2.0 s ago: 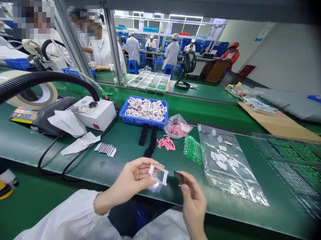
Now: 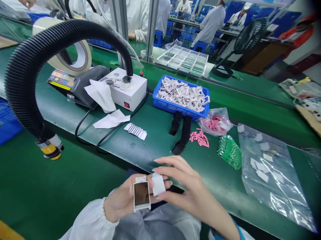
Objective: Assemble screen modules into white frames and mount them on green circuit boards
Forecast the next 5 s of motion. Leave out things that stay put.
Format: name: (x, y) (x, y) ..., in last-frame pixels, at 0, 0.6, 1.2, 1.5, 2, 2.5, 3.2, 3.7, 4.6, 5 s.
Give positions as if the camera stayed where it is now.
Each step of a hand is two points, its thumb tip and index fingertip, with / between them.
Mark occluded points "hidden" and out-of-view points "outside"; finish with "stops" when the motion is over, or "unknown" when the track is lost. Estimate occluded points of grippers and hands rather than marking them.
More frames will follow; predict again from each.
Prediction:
white plastic frame: (142, 194) (181, 227) (159, 196) (152, 201) (30, 222) (65, 164) (51, 172) (105, 175) (224, 224) (217, 216)
dark glass screen: (142, 193) (180, 226) (159, 196) (152, 201) (30, 222) (65, 164) (51, 172) (105, 175) (224, 223) (217, 215)
white backlight panel: (159, 184) (209, 213) (186, 195) (176, 195) (95, 171) (73, 157) (65, 164) (131, 189) outside (274, 231)
left hand: (133, 187)/(153, 184) (175, 218)/(187, 212) (153, 186)/(167, 185) (144, 193)/(158, 191) (11, 222)/(44, 203) (65, 165)/(67, 155) (44, 174)/(54, 161) (102, 170)/(108, 164) (214, 223)/(219, 203) (211, 216)/(214, 197)
right hand: (158, 195)/(156, 173) (177, 210)/(180, 197) (190, 180)/(187, 178) (176, 190)/(166, 195) (101, 170)/(97, 169) (77, 154)/(72, 159) (68, 158)/(61, 168) (138, 194)/(128, 178) (264, 233)/(225, 213) (261, 230)/(229, 210)

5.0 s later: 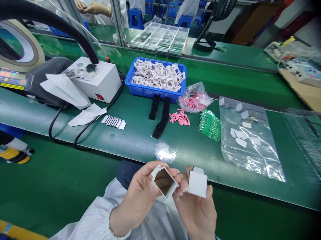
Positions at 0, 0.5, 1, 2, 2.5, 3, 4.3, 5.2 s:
white plastic frame: (165, 182) (160, 181) (158, 180) (154, 172) (151, 175) (154, 179) (154, 189) (86, 178)
white backlight panel: (198, 183) (166, 183) (161, 181) (154, 171) (151, 174) (154, 178) (154, 188) (85, 178)
pink connector strip: hidden hidden hidden hidden (187, 122) (163, 186) (165, 190) hidden
left hand: (158, 183)/(166, 166) (156, 186)/(161, 166) (153, 186)/(159, 166) (148, 168)/(155, 161) (144, 170)/(153, 162) (148, 173)/(159, 166) (149, 194)/(156, 176) (85, 189)/(84, 178)
right hand: (209, 186)/(187, 176) (169, 196)/(172, 190) (163, 192)/(166, 187) (183, 125)/(187, 125) (187, 121)/(187, 121) (177, 183)/(165, 185) unknown

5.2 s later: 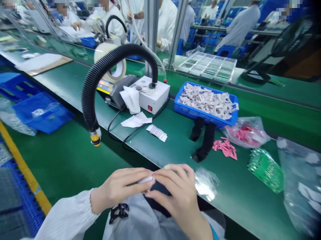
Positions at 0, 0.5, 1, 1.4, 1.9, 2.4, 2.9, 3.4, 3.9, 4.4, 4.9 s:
white plastic frame: (147, 180) (104, 153) (104, 151) (108, 151) (183, 184) (219, 199) (216, 198) stops
dark glass screen: hidden (104, 152) (104, 151) (108, 151) (183, 183) (219, 198) (216, 197) stops
left hand: (140, 189)/(143, 179) (101, 153)/(104, 146) (101, 151)/(103, 144) (106, 152)/(109, 145) (177, 174)/(184, 172) (211, 187)/(222, 188) stops
right hand: (150, 189)/(154, 180) (114, 108)/(113, 108) (110, 103)/(110, 105) (137, 137)/(136, 146) (210, 190)/(208, 194) (233, 209)/(232, 215) (224, 207)/(223, 212) (222, 206)/(222, 211) (225, 210)/(225, 213) (223, 208)/(224, 212) (221, 206)/(222, 210)

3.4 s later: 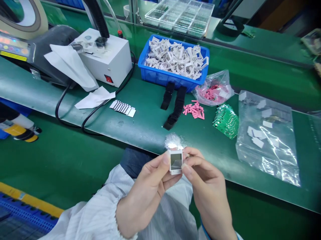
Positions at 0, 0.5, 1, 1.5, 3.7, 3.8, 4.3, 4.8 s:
white plastic frame: (176, 162) (176, 162) (176, 162) (175, 162) (179, 179) (177, 170) (175, 169) (174, 173)
white backlight panel: hidden hidden hidden hidden (179, 177) (177, 169) (175, 168) (174, 172)
pink connector strip: hidden hidden hidden hidden (181, 194) (180, 181) (178, 181) (177, 183)
left hand: (170, 154)/(181, 151) (171, 154)/(181, 151) (170, 153)/(182, 150) (170, 153)/(181, 150) (176, 172)/(184, 167) (171, 163)/(178, 159) (169, 163)/(176, 155) (167, 165)/(175, 159)
right hand: (181, 166)/(181, 170) (183, 169)/(183, 171) (181, 167)/(182, 170) (180, 166)/(181, 169) (195, 200)/(180, 191) (190, 190)/(190, 179) (231, 130)/(237, 130) (226, 129)/(235, 131)

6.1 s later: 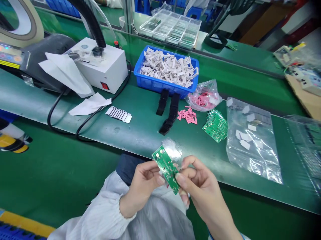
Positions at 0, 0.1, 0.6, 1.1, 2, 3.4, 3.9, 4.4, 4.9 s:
green circuit board: (167, 169) (166, 170) (168, 173) (170, 173) (164, 170) (234, 69) (229, 63) (221, 53) (221, 53)
left hand: (166, 178)/(171, 167) (166, 180)/(171, 167) (168, 183)/(175, 173) (168, 187)/(177, 166) (165, 179)/(170, 153) unknown
right hand: (176, 175)/(183, 171) (175, 175)/(182, 172) (174, 177)/(181, 170) (175, 179)/(182, 172) (174, 186)/(179, 174) (238, 64)/(232, 70) unknown

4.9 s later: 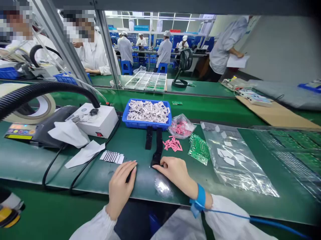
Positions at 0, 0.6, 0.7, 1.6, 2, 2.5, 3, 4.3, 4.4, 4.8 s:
dark glass screen: (154, 165) (165, 164) (168, 169) (170, 234) (170, 238) (166, 227) (134, 203) (160, 236) (161, 236) (162, 233)
left hand: (134, 170)/(138, 163) (152, 178)/(154, 170) (155, 188)/(157, 177) outside/(180, 215) outside/(180, 219) outside/(170, 212) (135, 204)/(139, 194) outside/(173, 219) outside/(174, 219) outside/(173, 218)
right hand: (154, 165)/(161, 168) (164, 164)/(165, 166) (167, 171)/(166, 172) (182, 218)/(178, 226) (180, 220)/(178, 230) (176, 216)/(174, 225) (161, 184)/(158, 181) (169, 220)/(167, 227) stops

